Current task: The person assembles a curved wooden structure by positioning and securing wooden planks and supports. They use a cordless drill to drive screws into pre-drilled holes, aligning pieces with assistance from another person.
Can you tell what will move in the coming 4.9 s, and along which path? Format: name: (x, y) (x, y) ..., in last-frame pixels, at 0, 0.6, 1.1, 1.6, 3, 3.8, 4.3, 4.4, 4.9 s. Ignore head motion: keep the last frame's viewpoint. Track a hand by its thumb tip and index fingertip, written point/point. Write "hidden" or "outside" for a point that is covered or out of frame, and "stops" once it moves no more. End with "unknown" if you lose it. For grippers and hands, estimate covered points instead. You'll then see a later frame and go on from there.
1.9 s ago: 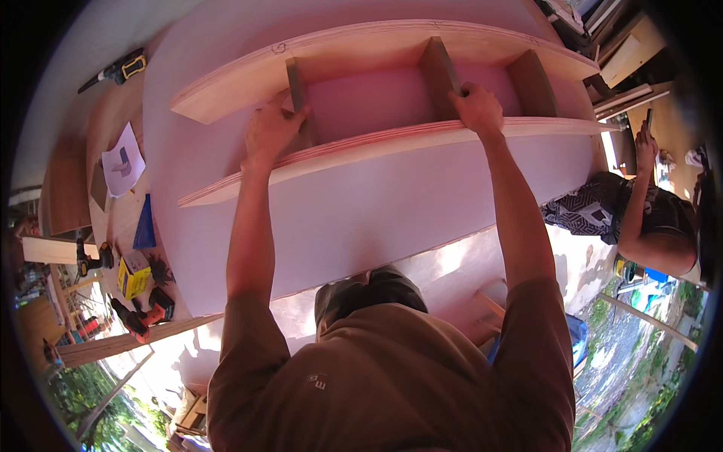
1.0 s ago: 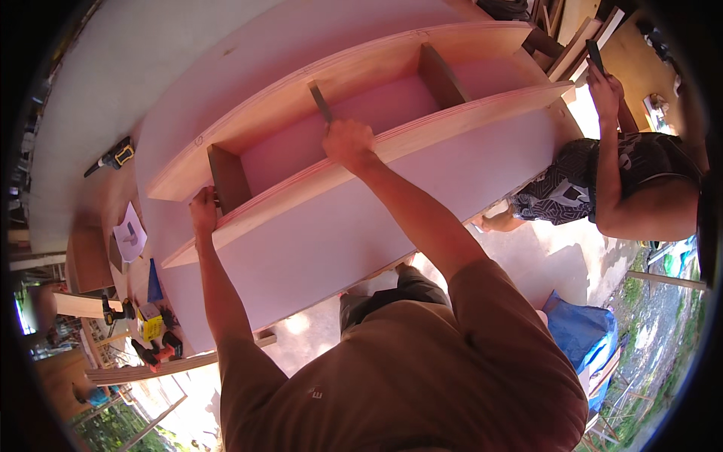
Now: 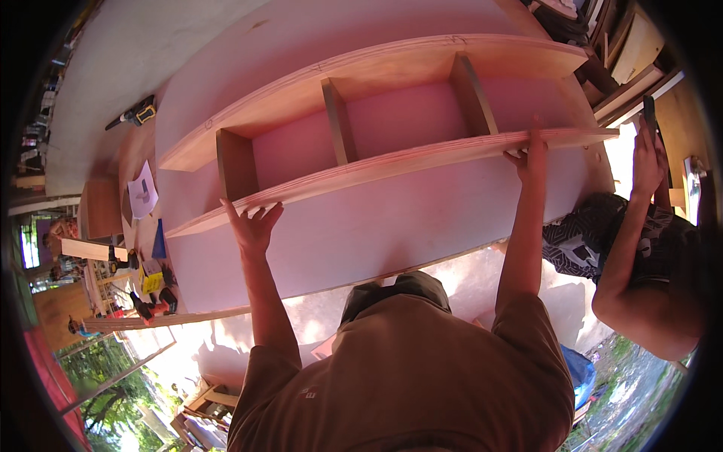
wooden shelf frame with three dividers: (341, 122) (343, 123) (320, 105) (284, 61) (275, 51) stops
left hand: (226, 198)/(252, 203) (260, 186)/(264, 184) (238, 169)/(252, 168) (216, 115)/(225, 118) (284, 276)/(264, 272) (317, 314)/(325, 316) (257, 331)/(264, 329) (261, 337)/(268, 335) (294, 342)/(301, 341)
right hand: (537, 120)/(530, 129) (527, 119)/(520, 124) (499, 97)/(495, 104) (427, 21)/(434, 30) (374, 189)/(373, 177) (440, 221)/(450, 211) (309, 250)/(309, 239) (312, 246)/(315, 240) (308, 237)/(323, 241)

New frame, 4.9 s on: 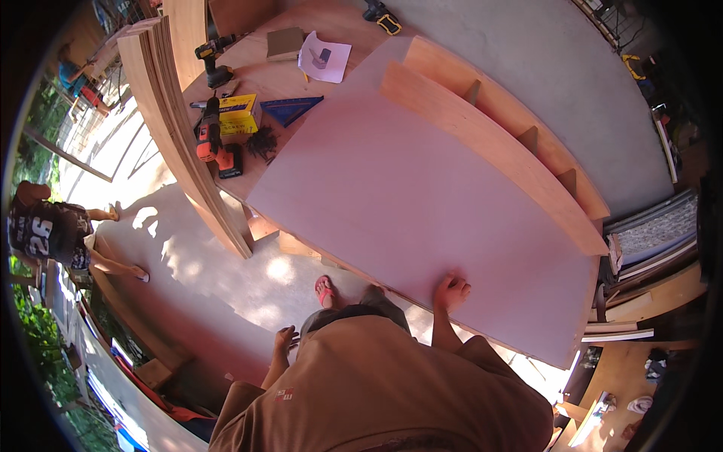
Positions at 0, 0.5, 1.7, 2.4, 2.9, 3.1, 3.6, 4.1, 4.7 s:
long thick plywood plank: (169, 153) (169, 153) (169, 153) (171, 143) (173, 129) (171, 129) (143, 156) (143, 160) (138, 168)
left hand: (293, 325)/(294, 327) (270, 301)/(271, 303) (164, 151)/(167, 150) (172, 144)/(176, 142) (167, 137)/(177, 138) (164, 136)/(176, 139) (143, 159)/(153, 165) (144, 164)/(152, 168) (141, 171)/(150, 171)
right hand: (452, 273)/(454, 283) (451, 273)/(454, 284) (208, 203)/(219, 190) (181, 172)/(200, 145) (176, 166)/(214, 139) (171, 168)/(210, 140) (151, 203)/(178, 169) (152, 208)/(178, 175) (151, 217)/(170, 180)

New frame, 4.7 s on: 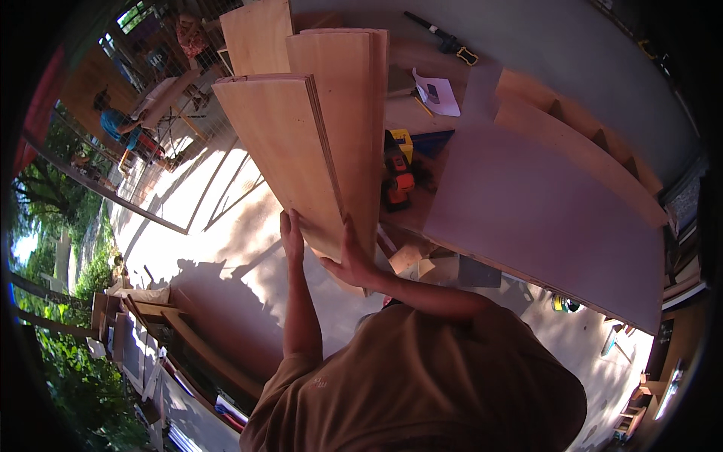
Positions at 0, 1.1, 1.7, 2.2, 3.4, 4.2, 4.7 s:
long thick plywood plank: (308, 203) (287, 242) (295, 252) (369, 234) (355, 288) (339, 261) (327, 251)
left hand: (291, 210)/(296, 210) (269, 241)/(275, 230) (280, 252)/(281, 242) (337, 257)/(329, 250) (335, 301)/(326, 287) (318, 308)/(303, 298) (306, 316)/(293, 308)
right hand: (322, 259)/(346, 216) (325, 285)/(326, 254) (332, 280)/(335, 264) (392, 259)/(395, 254) (396, 299)/(398, 288) (356, 288)/(361, 272) (343, 277)/(345, 258)

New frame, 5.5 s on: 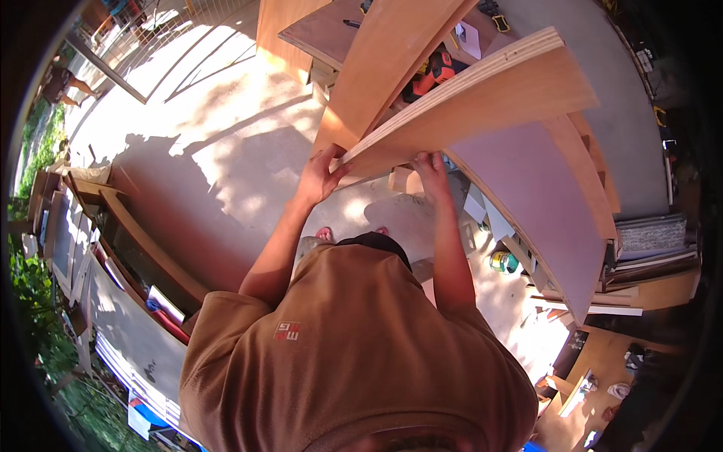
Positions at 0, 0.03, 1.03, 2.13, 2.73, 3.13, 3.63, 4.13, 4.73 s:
long thick plywood plank: (398, 144) (401, 144) (425, 212) (380, 115) (386, 131) (410, 148) (433, 188) (480, 200) (525, 191)
left hand: (349, 163)/(341, 152) (354, 167)/(346, 156) (392, 240)/(397, 219) (318, 130)/(309, 119) (325, 157)/(311, 139) (344, 163)/(337, 153) (362, 190)/(356, 180) (414, 194)/(406, 183) (504, 163)/(494, 152)
right hand: (418, 149)/(414, 144) (424, 151)/(418, 146) (466, 190)/(454, 187) (399, 148)/(398, 142) (398, 164)/(397, 159) (413, 182)/(413, 177) (433, 212)/(434, 205) (492, 226)/(488, 214) (538, 216)/(525, 207)

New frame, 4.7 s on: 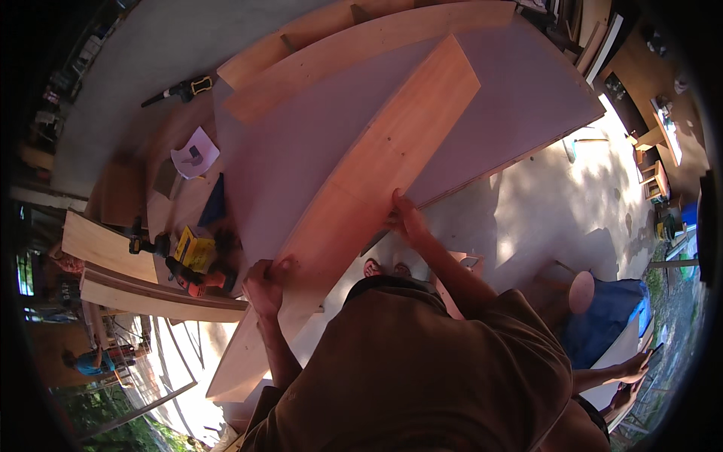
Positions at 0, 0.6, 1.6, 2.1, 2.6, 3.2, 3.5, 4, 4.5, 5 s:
long thick plywood plank: (345, 215) (388, 134) (409, 69) (420, 70) outside outside outside (491, 43) (485, 72) (494, 48)
left hand: (286, 263)/(272, 266) (314, 184)/(297, 186) (441, 52)/(429, 53) (443, 54)/(431, 52) outside unknown
right hand: (397, 191)/(380, 199) (422, 148)/(403, 154) (494, 68)/(481, 72) (496, 70)/(483, 72) outside outside outside (480, 93)/(478, 86) (482, 113)/(481, 108) (507, 89)/(504, 79)

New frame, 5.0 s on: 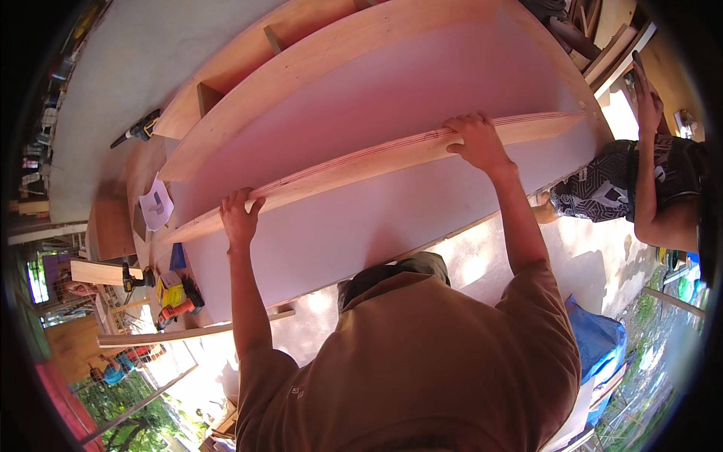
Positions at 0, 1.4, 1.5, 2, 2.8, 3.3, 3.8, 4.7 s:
long thick plywood plank: (356, 164) (260, 283) (244, 292) (233, 310) (182, 376) (182, 376) (182, 376) hidden
left hand: (262, 201)/(250, 191) (260, 268)/(244, 253) (254, 274)/(232, 260) (288, 329)/(278, 326) (329, 359)/(334, 358) (307, 389)/(312, 387) (303, 381)/(310, 379) (296, 382)/(304, 380)
right hand: (448, 145)/(446, 129) (388, 214)/(375, 192) (365, 223)/(349, 201) (269, 256)/(254, 235) (198, 294)/(188, 278) (166, 295)/(166, 286) (159, 239)/(164, 239) (150, 226)/(156, 224)

